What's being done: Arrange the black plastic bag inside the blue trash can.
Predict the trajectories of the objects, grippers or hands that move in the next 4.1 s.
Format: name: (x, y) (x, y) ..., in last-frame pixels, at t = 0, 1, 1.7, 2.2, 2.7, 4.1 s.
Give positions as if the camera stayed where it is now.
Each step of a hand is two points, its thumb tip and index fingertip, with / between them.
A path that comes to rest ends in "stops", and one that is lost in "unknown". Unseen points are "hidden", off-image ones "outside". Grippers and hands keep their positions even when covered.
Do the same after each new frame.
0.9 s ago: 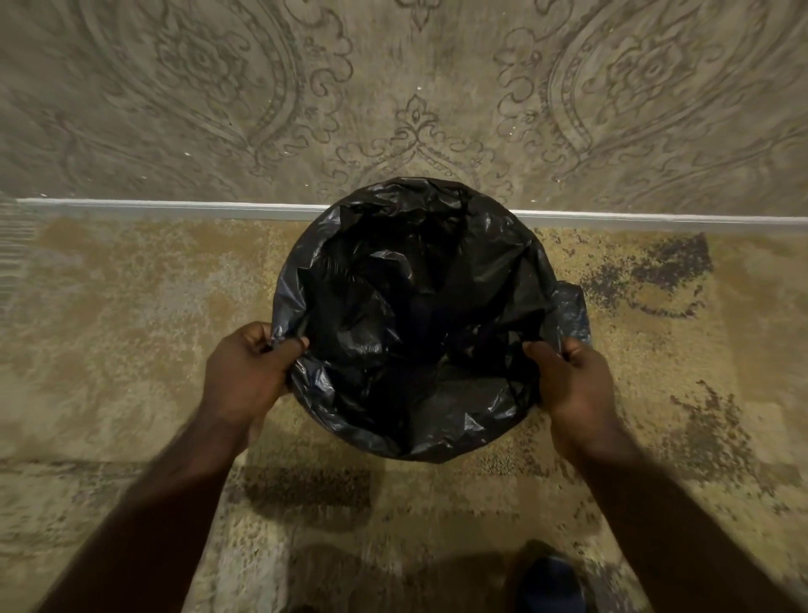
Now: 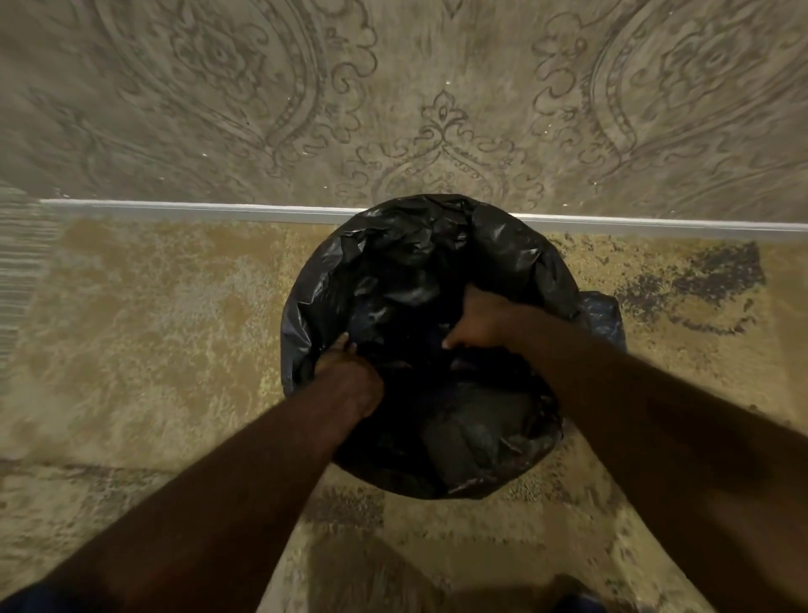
trash can lined with black plastic bag: (429, 345) (434, 346) (450, 354) (458, 357) (444, 347) (432, 340)
left hand: (363, 401)/(373, 377) (418, 339)/(419, 353) (422, 383)/(410, 353) unknown
right hand: (441, 349)/(456, 299) (440, 351)/(440, 349) (442, 362)/(433, 339) (419, 352)/(432, 346) (416, 325)/(423, 324) (472, 304)/(462, 274)

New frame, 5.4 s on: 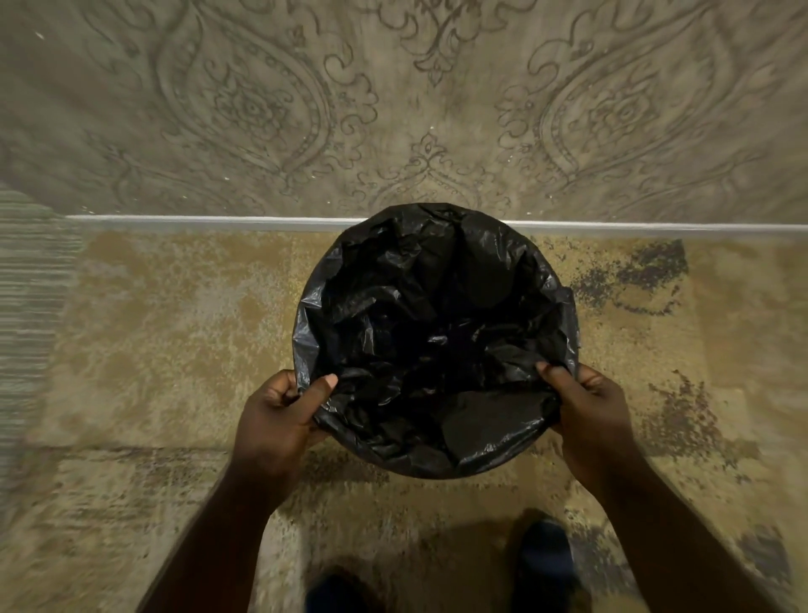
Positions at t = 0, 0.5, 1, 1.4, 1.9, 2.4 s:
trash can lined with black plastic bag: (436, 340) (416, 297) (350, 243) (151, 193) outside (25, 249)
left hand: (329, 377)/(333, 378) (224, 380)/(235, 370) (103, 371)/(127, 370) outside outside outside
right hand: (543, 364)/(530, 359) (622, 323)/(592, 310) (624, 249)/(589, 247) (412, 191)/(390, 204) (148, 241)/(140, 244) (123, 249)/(129, 259)

